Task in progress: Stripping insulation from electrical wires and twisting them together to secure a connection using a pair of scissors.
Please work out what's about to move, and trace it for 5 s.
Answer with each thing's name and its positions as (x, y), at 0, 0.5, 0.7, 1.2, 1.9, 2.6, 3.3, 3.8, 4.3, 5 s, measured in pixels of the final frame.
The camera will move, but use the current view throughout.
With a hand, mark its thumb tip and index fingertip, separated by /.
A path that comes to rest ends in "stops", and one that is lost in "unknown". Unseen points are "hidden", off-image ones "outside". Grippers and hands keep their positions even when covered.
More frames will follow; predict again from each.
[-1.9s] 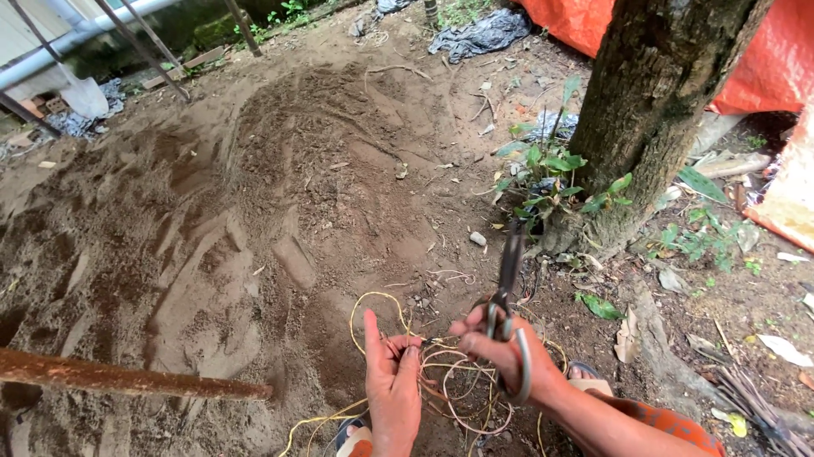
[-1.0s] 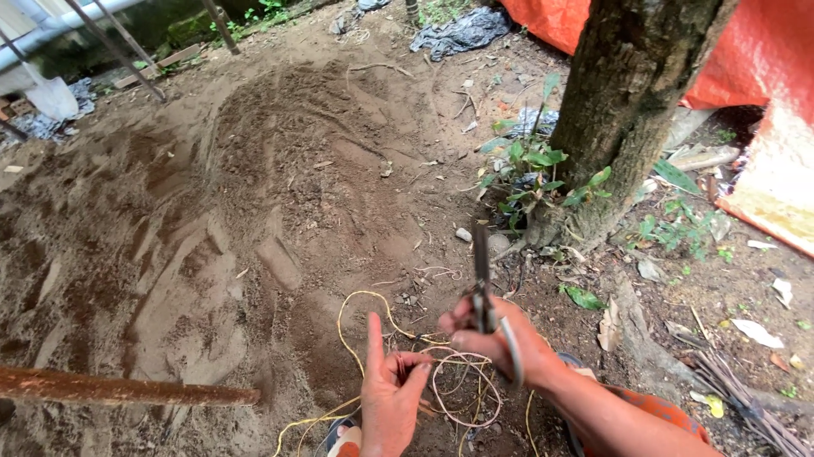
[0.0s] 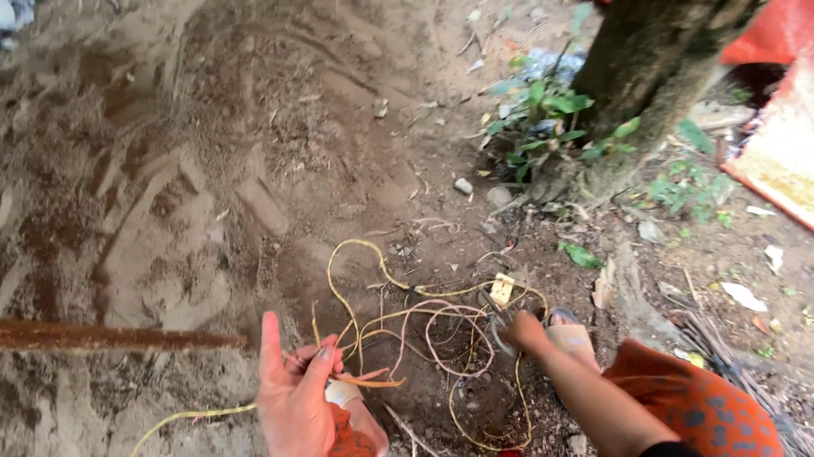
metal scissors: (500, 325) (511, 390) stops
pink and orange electrical wires: (388, 350) (391, 346) (406, 346) (428, 335) (463, 358) (459, 345) (430, 351) (432, 352) (444, 351) (450, 356)
left hand: (328, 359)/(273, 317) (341, 352)/(296, 319) (361, 331)/(320, 307) (397, 320)/(369, 286) (443, 331)/(414, 285) (425, 320)/(428, 307) (390, 336)/(381, 313) (393, 357)/(373, 295) (410, 354)/(389, 293) (429, 366)/(415, 294)
right hand: (505, 332)/(514, 338) (498, 368)/(505, 375) (463, 339)/(465, 337) (422, 304)/(416, 262) (444, 318)/(443, 326) (460, 306)/(459, 311) (443, 324)/(437, 346) (466, 365)/(468, 377) (475, 365)/(467, 363) (476, 361)/(453, 353)

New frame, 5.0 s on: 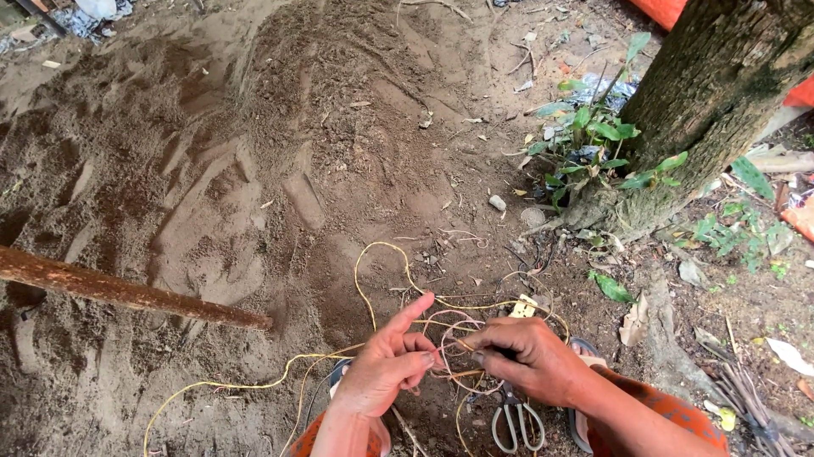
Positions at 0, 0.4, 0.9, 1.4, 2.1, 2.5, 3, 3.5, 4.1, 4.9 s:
pink and orange electrical wires: (455, 354) (453, 355) (454, 354) (456, 356) (458, 354) (459, 353) (458, 351) (463, 355) (471, 346) (468, 354)
left hand: (433, 359)/(430, 292) (428, 346)/(428, 290) (432, 351)/(435, 300) (442, 362)/(449, 330) (447, 355)/(451, 331) (440, 350)/(447, 336) (443, 352)/(447, 340) (450, 348)/(456, 340) (464, 347)/(467, 335) (447, 367)/(457, 362)
right hand: (480, 362)/(458, 351) (475, 361)/(452, 347) (474, 361)/(455, 353) (470, 365)/(445, 355) (475, 366)/(449, 353) (477, 365)/(447, 351) (465, 357)/(450, 351) (464, 354)/(461, 357) (473, 328)/(485, 349) (487, 360)/(474, 350)

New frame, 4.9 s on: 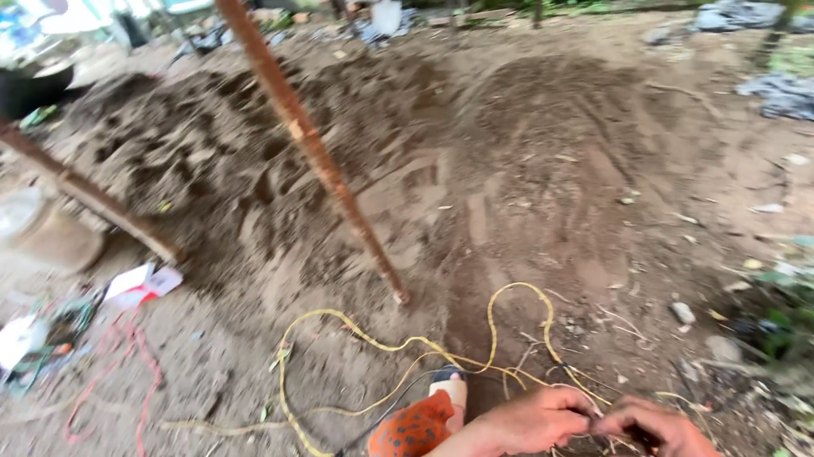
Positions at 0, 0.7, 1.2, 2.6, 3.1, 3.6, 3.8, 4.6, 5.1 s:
pink and orange electrical wires: (600, 429) (594, 413) (598, 392) (598, 429) (601, 437) (607, 442) (607, 443) (614, 437) (613, 436)
left hand: (579, 425)/(590, 427) (579, 414)/(583, 408) (573, 397)/(579, 389) (587, 426)/(604, 381) (592, 437)/(615, 382) (599, 444)/(624, 383) (595, 447)/(617, 376) (605, 440)/(613, 405) (604, 439)/(605, 421)
right hand: (613, 449)/(602, 431) (608, 407)/(605, 394) (618, 388)/(617, 370) (625, 449)/(607, 432) outside/(615, 448) outside/(619, 450) outside/(616, 450) (644, 409)/(630, 427) (636, 419)/(617, 435)

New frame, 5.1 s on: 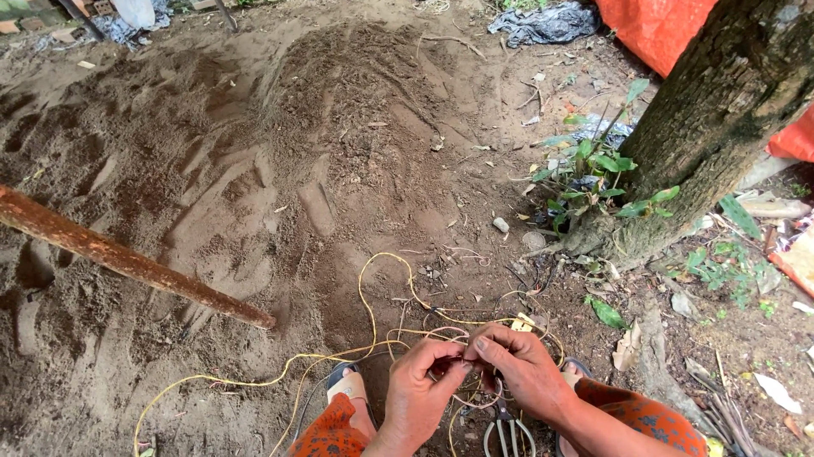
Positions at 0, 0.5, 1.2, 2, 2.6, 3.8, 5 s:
pink and orange electrical wires: (469, 364) (464, 368) (483, 348) (485, 344) (475, 342) stops
left hand: (464, 371)/(460, 356) (463, 372)/(460, 370) (463, 328)/(472, 322) (459, 326)/(468, 324) (452, 325)/(460, 326) (458, 342)/(460, 339) (462, 346)/(465, 335)
right hand: (480, 341)/(472, 361) (472, 380)/(477, 374) (480, 339)/(489, 326) (493, 345)/(488, 338) (481, 343)/(477, 341) (473, 347)/(471, 334) (488, 349)/(484, 336)

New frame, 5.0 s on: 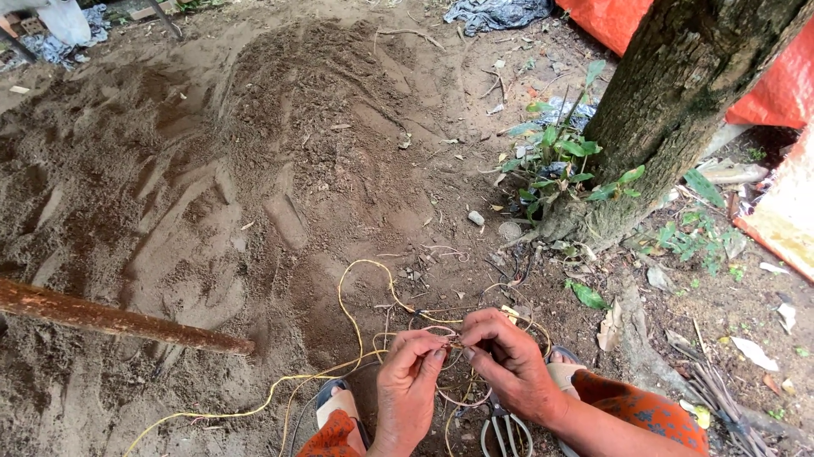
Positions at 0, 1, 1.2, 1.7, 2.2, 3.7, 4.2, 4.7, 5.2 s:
pink and orange electrical wires: (454, 355) (461, 356) (460, 355) (452, 362) (456, 363) (461, 378) (461, 380) (464, 381) (457, 375)
left hand: (443, 359)/(445, 348) (456, 363)/(456, 357) (451, 364)/(455, 355) (442, 365)/(444, 378) (448, 376)/(449, 380) (454, 384)/(449, 379) (458, 389)/(447, 379) (460, 391)/(458, 386) (443, 381)/(452, 381)
right hand: (470, 360)/(465, 347) (478, 363)/(464, 356) (481, 365)/(463, 355) (467, 373)/(455, 370) (468, 369)/(464, 352) (477, 377)/(457, 378) (469, 383)/(460, 375) (479, 387)/(453, 370) (470, 380)/(458, 369)

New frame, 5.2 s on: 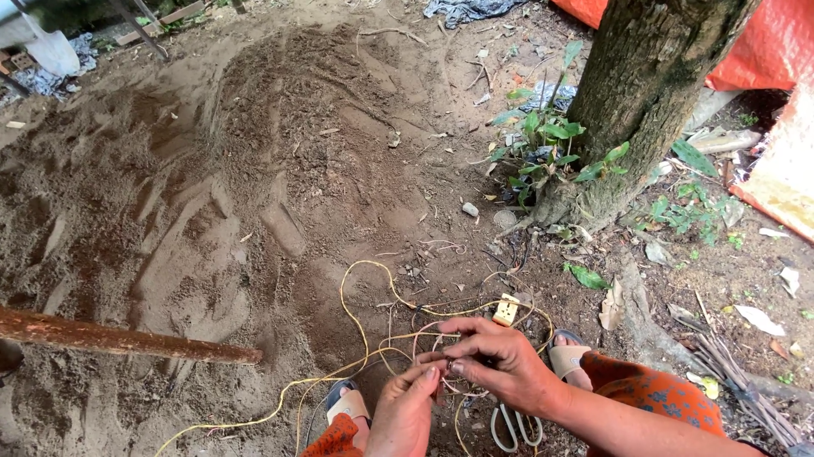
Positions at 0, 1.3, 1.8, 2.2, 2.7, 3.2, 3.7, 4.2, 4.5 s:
pink and orange electrical wires: (445, 368) (448, 362) (443, 363) (440, 357) (438, 354) (446, 348) (449, 351) (441, 342) (440, 342)
left hand: (434, 376)/(443, 375) (454, 385)/(442, 368) (431, 377)/(433, 364) (434, 379)/(432, 354) (426, 355)/(447, 348) (426, 345)/(435, 345) (423, 346)/(439, 332) (428, 338)/(437, 321) (435, 349)/(436, 320)
right hand: (456, 372)/(443, 362) (458, 368)/(461, 364) (452, 376)/(452, 371) (459, 361)/(442, 347) (454, 358)/(446, 348) (464, 353)/(456, 334) (460, 346)/(466, 334) (458, 346)/(452, 335) (451, 356)/(449, 341)

